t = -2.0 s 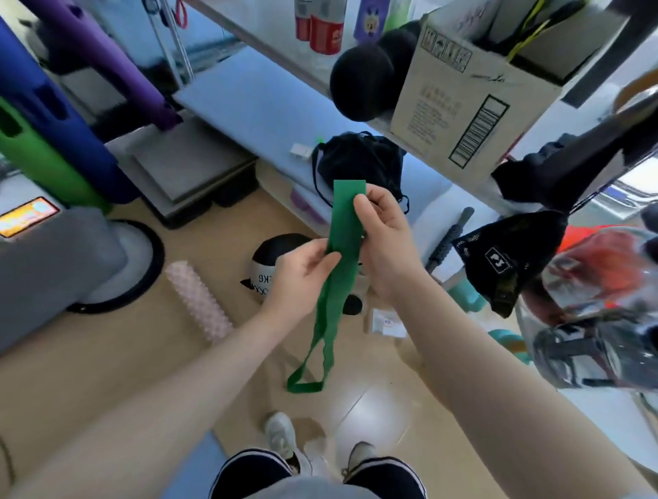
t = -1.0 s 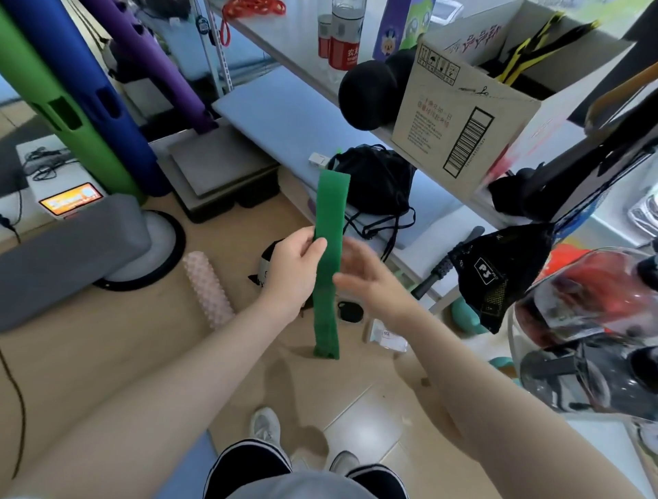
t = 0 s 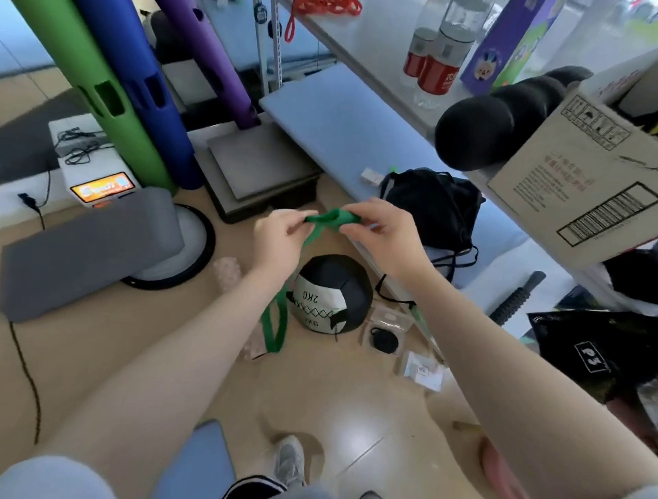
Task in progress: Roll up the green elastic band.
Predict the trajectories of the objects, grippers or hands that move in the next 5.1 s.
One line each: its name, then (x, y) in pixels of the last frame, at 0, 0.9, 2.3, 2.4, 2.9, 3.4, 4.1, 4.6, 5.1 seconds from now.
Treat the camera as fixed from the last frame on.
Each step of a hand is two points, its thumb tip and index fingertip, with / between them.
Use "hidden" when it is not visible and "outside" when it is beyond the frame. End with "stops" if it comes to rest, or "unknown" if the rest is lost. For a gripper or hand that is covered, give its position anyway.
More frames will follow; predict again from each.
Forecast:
green elastic band: (321, 222) (348, 400) (375, 417) (367, 416) (368, 419) stops
left hand: (311, 224)/(317, 213) (375, 423)/(376, 420) (394, 450)/(393, 444) (395, 462)/(396, 456) (399, 465)/(392, 455) (395, 474)/(403, 457) (406, 471)/(403, 470) (404, 474)/(405, 475) (409, 478)/(405, 475)
right hand: (342, 225)/(336, 211) (401, 447)/(394, 441) (416, 473)/(411, 470) (414, 478)/(409, 474) (420, 478)/(412, 472) (419, 475)/(413, 475) (416, 475)/(415, 471) (413, 471)/(414, 469) (414, 468)/(413, 470)

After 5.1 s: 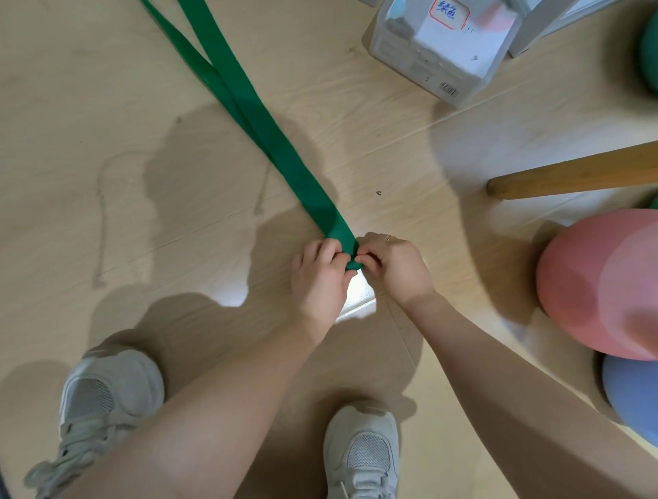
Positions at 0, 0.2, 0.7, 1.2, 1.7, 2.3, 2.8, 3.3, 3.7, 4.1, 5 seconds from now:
green elastic band: (267, 136) (265, 132) (262, 128) (259, 121) (256, 119) (246, 106) (239, 94) (226, 70) (222, 67) (189, 24) (119, 0)
left hand: (348, 276)/(340, 267) (347, 266)/(340, 266) (341, 252)/(334, 251) (339, 249)/(332, 244) (331, 242)/(330, 234) (316, 220)/(319, 223) (313, 204)/(314, 188) (307, 204)/(311, 195) (299, 196)/(305, 192) (334, 202)/(339, 194) (243, 161)/(253, 103)
right hand: (362, 256)/(362, 259) (369, 262)/(357, 256) (359, 244)/(352, 244) (350, 230)/(354, 234) (353, 239)/(346, 224) (334, 209)/(333, 213) (321, 213)/(336, 203) (306, 215)/(323, 188) (302, 200)/(319, 181) (342, 209)/(353, 179) (244, 161)/(267, 131)

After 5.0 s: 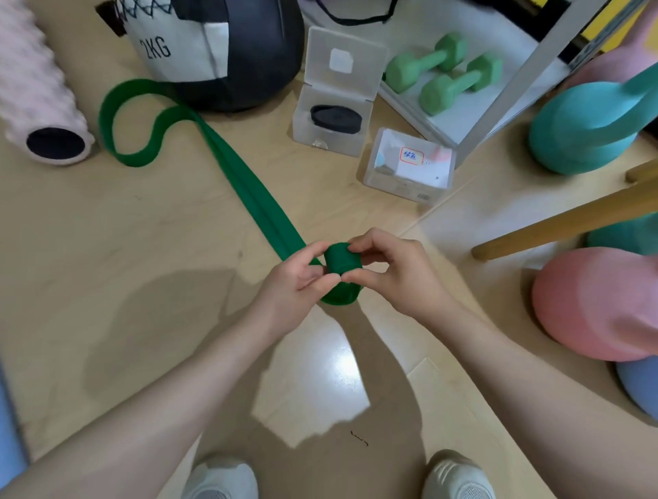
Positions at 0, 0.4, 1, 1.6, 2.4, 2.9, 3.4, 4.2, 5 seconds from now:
green elastic band: (262, 206) (258, 207) (256, 205) (263, 207) (274, 220) (268, 216) (261, 214) (262, 223) (257, 226)
left hand: (337, 277)/(338, 242) (337, 262)/(337, 234) (331, 252)/(334, 230) (347, 254)/(347, 240) (349, 280)/(358, 265) (339, 280)/(330, 258) (319, 277)/(323, 234) (286, 275)/(292, 259) (256, 284)/(252, 278)
right hand: (340, 276)/(350, 256) (345, 270)/(346, 250) (345, 253)/(344, 234) (349, 267)/(347, 246) (351, 302)/(356, 266) (356, 259)/(349, 245) (332, 250)/(317, 268) (298, 305)/(302, 253) (274, 323)/(274, 273)

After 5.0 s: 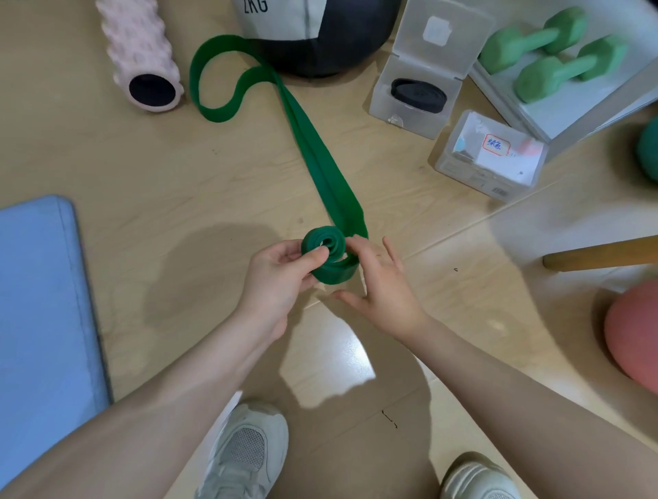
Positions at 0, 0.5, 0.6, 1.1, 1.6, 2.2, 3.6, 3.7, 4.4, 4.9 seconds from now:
green elastic band: (334, 193) (358, 231) (365, 233) (371, 235) (372, 239) (352, 236) (349, 235) (352, 236) (361, 238) (327, 212)
left hand: (326, 249)/(322, 243) (374, 305)/(380, 294) (377, 314)/(381, 299) (393, 283)/(390, 283) (389, 285)/(390, 279) (341, 264)/(345, 266) (338, 283)/(331, 275) (347, 287)/(342, 281) (375, 286)/(373, 282) (319, 258)/(319, 250)
right hand: (333, 291)/(340, 243) (395, 313)/(410, 274) (392, 318)/(393, 266) (389, 316)/(397, 273) (373, 294)/(403, 259) (366, 290)/(369, 270) (368, 309)/(374, 301) (378, 307)/(383, 295) (371, 296)/(383, 253) (311, 278)/(328, 230)

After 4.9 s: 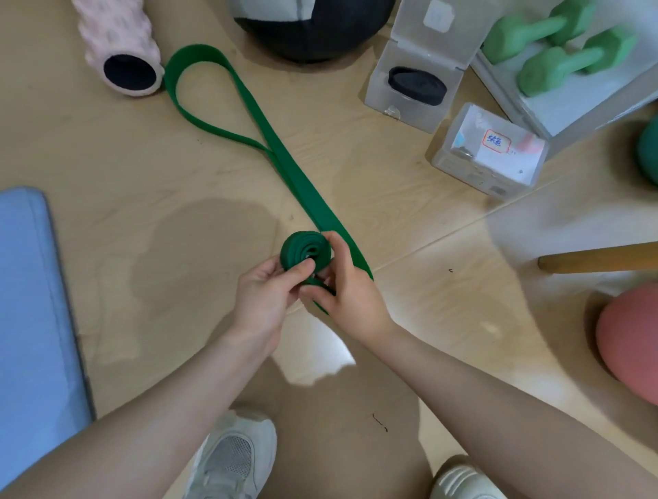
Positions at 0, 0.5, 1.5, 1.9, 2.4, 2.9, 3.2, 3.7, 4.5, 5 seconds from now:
green elastic band: (319, 214) (300, 193) (463, 274) (439, 270) (442, 271) (445, 273) (435, 269) (431, 269) (408, 306) (403, 291)
left hand: (309, 263)/(310, 254) (262, 251)/(262, 242) (418, 301)/(411, 293) (377, 286)/(376, 283) (372, 328)/(369, 322) (403, 304)/(391, 290) (388, 300)/(373, 283) (373, 301)/(369, 288) (394, 311)/(389, 302) (386, 312)/(385, 304)
right hand: (301, 284)/(319, 233) (332, 225)/(341, 215) (452, 322)/(452, 314) (393, 320)/(395, 307) (385, 322)/(376, 274) (395, 311)/(422, 275) (373, 334)/(406, 279) (421, 330)/(415, 313) (398, 337)/(408, 288) (384, 347)/(421, 277)

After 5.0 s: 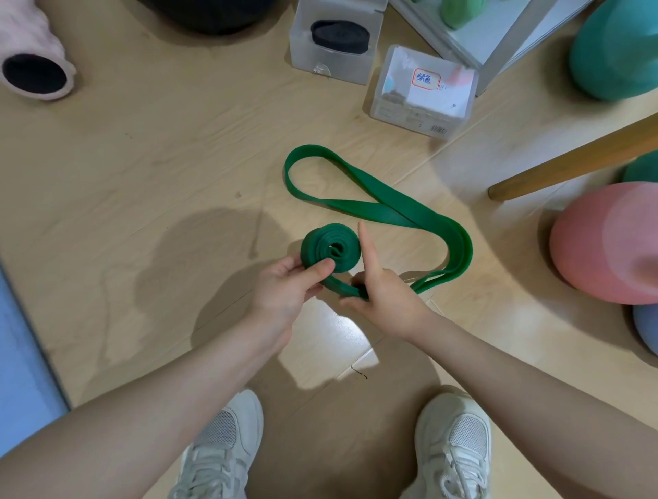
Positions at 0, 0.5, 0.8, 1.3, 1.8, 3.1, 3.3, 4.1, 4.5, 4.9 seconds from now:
green elastic band: (344, 239) (343, 247) (337, 275) (348, 236) (339, 237) (342, 237) (342, 231) (330, 238) (333, 248) (335, 268)
left hand: (330, 261)/(328, 254) (325, 271)/(329, 261) (318, 291)/(325, 285) (335, 262)/(331, 254) (320, 253)/(308, 247) (331, 266)/(328, 257) (331, 261)/(328, 252) (311, 258)/(303, 246) (312, 271)/(308, 260) (316, 290)/(318, 271)
right hand: (339, 297)/(361, 222) (348, 281)/(354, 208) (342, 313)/(320, 243) (324, 276)/(353, 217) (338, 295)/(361, 220) (329, 276)/(344, 212) (323, 272)/(355, 214) (348, 294)/(354, 292) (348, 297)/(358, 291) (353, 308)/(359, 215)

